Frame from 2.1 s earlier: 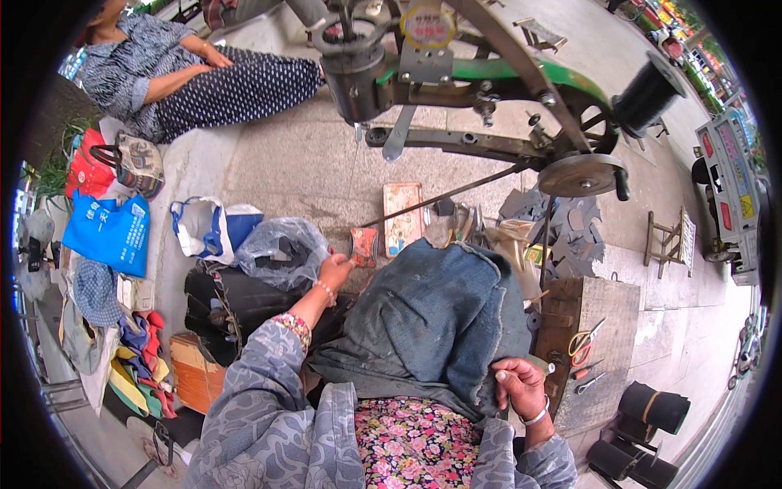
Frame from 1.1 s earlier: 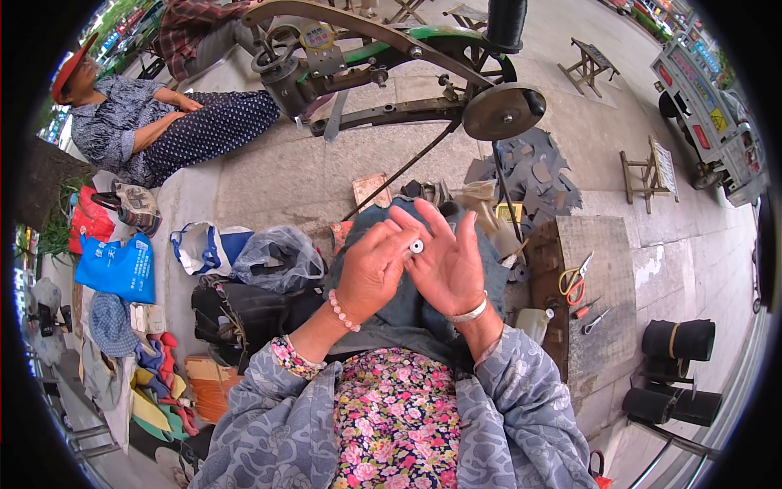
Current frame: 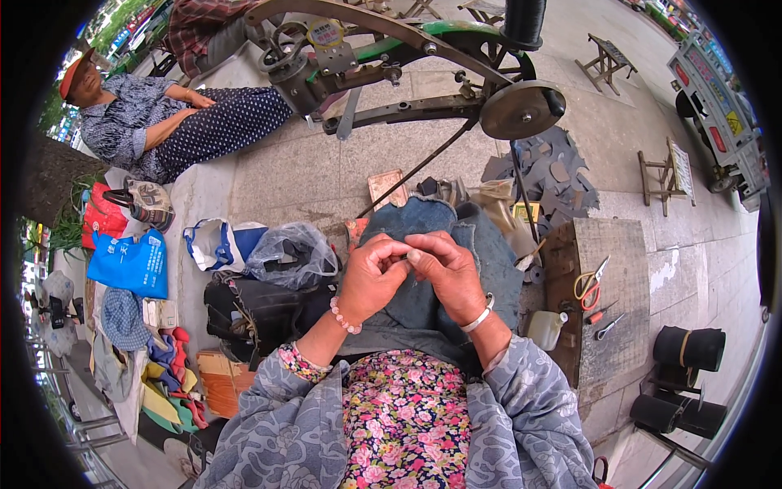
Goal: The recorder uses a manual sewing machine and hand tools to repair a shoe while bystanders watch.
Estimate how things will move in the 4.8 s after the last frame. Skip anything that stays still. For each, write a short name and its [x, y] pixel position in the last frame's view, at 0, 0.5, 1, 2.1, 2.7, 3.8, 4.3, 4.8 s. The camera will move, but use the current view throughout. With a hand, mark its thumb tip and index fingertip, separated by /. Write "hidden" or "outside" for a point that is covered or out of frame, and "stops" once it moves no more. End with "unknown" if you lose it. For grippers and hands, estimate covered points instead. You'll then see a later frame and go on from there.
left hand: [406, 260]/[410, 250] [405, 260]/[417, 259] [423, 268]/[429, 272] [422, 272]/[434, 270] [436, 285]/[447, 284] [402, 263]/[405, 265] [394, 263]/[398, 265] [380, 256]/[384, 258]
right hand: [412, 256]/[409, 240] [430, 243]/[431, 261] [439, 247]/[439, 263] [447, 246]/[452, 266] [447, 251]/[461, 269] [416, 134]/[420, 106] [413, 120]/[407, 111] [452, 196]/[442, 181]

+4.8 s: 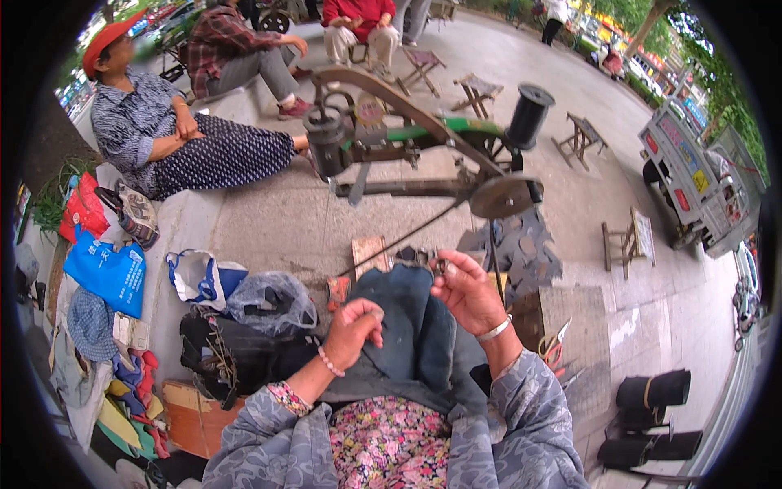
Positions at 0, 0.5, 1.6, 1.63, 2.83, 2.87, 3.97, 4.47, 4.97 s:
round metal bobbin case: [442, 265] [430, 320] [410, 327] [411, 329] [414, 327] [415, 326] [407, 329] [403, 330] [413, 328]
left hand: [378, 314]/[381, 316] [404, 336]/[403, 333] [402, 346]/[406, 343] [399, 344]/[404, 341] [397, 341]/[397, 340] [397, 341]/[397, 339] [401, 338]/[398, 336] [398, 335]/[396, 332] [404, 334]/[410, 319]
right hand: [449, 268]/[441, 255] [445, 324]/[429, 303] [421, 330]/[406, 321] [419, 331]/[404, 320] [430, 317]/[410, 319] [430, 317]/[409, 319] [419, 327]/[405, 318] [412, 332]/[403, 321] [425, 316]/[420, 317]

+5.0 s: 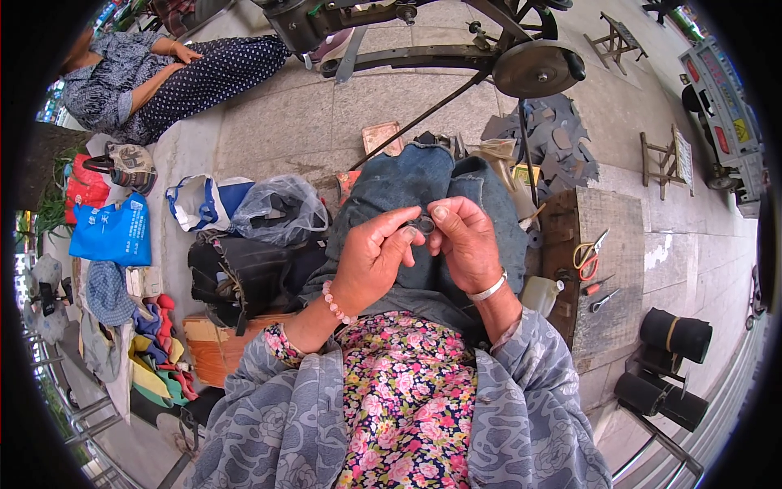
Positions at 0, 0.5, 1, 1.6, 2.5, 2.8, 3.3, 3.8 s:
left hand: [411, 233]/[419, 214] [414, 229]/[414, 222] [408, 227]/[407, 227] [411, 231]/[409, 220] [412, 256]/[408, 245] [414, 285]/[412, 276] [441, 332]/[443, 325] [424, 310]/[427, 298]
right hand: [439, 210]/[433, 210] [448, 205]/[447, 213] [450, 207]/[445, 213] [447, 210]/[437, 216] [446, 231]/[445, 237] [439, 263]/[443, 269] [462, 315]/[461, 319] [464, 299]/[465, 303]

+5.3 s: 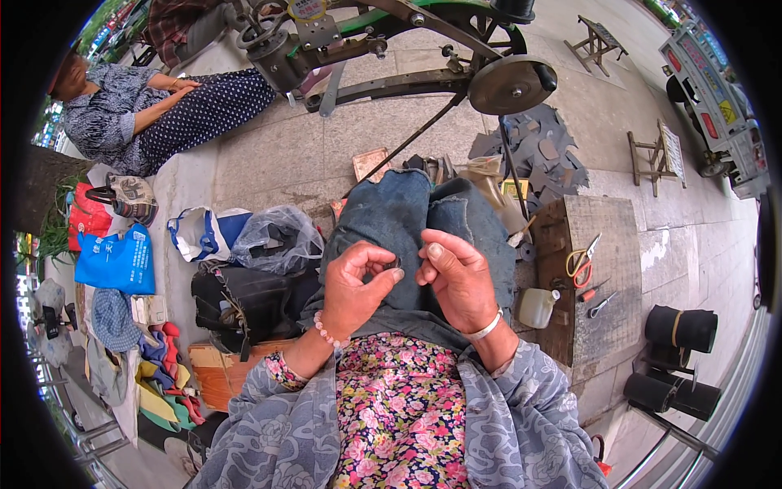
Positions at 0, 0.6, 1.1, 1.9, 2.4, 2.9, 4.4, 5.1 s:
round metal bobbin case: [396, 263] [397, 264] [397, 264] [395, 266] [396, 264] [398, 266] hidden [403, 293]
left hand: [394, 274]/[392, 260] [406, 297]/[404, 285] [399, 278]/[397, 255] [394, 280]/[392, 243] [393, 278]/[391, 241] [394, 279]/[393, 243] [403, 304]/[413, 284] [402, 306]/[403, 288]
right hand: [433, 252]/[423, 235] [440, 272]/[434, 260] [442, 254]/[437, 245] [415, 278]/[413, 280] [420, 272]/[419, 279] [419, 273]/[418, 280] [415, 294]/[414, 295] [445, 259]/[441, 255]

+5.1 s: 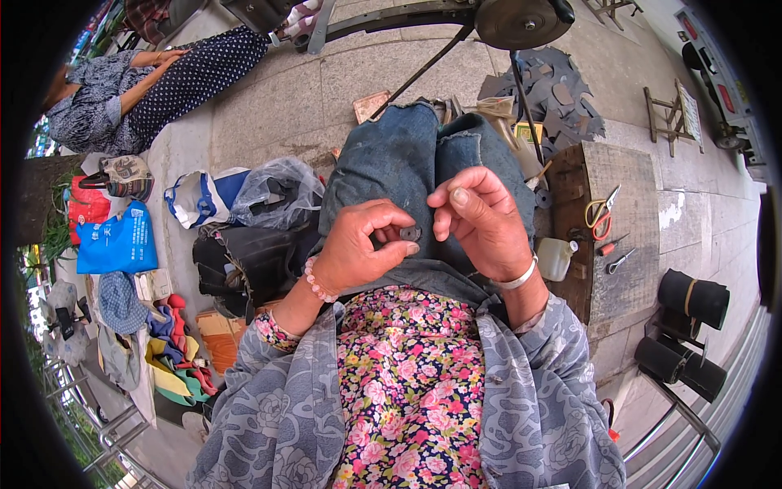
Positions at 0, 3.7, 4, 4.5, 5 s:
round metal bobbin case: [411, 233] [386, 184] [385, 183] [312, 92] [347, 135]
left hand: [410, 248]/[410, 228] [393, 196]/[388, 180] [393, 194]/[388, 180] [323, 103]/[319, 94] [353, 145]/[351, 136]
right hand: [458, 192]/[453, 187] [474, 143]/[478, 148] stops

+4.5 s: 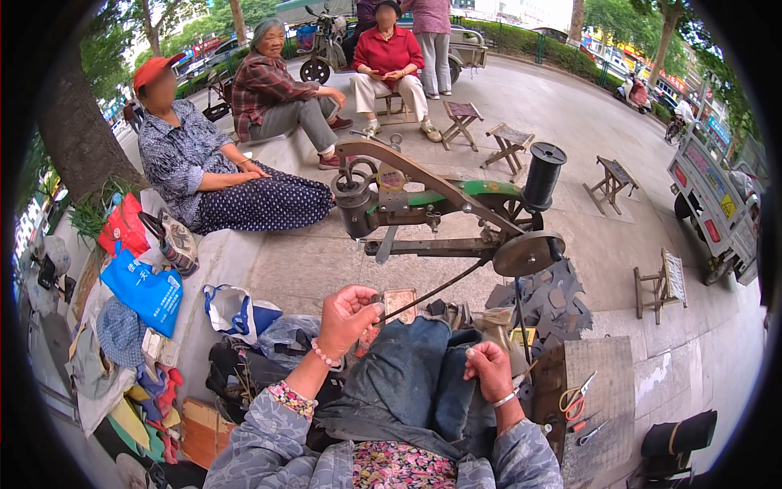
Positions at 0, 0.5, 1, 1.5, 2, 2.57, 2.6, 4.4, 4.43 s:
round metal bobbin case: [375, 300] [388, 335] [394, 345] [394, 347] [401, 360] stops
left hand: [381, 311]/[379, 302] [392, 343]/[391, 335] [397, 353]/[395, 344] [397, 353]/[395, 346] [405, 367]/[403, 357] stops
right hand: [470, 351]/[472, 355] [472, 352]/[474, 356] [472, 353]/[473, 357] [472, 352]/[474, 356] [474, 353]/[476, 355] [471, 360]/[475, 356] [470, 360]/[474, 356] [646, 427]/[690, 292] [664, 450]/[723, 277]

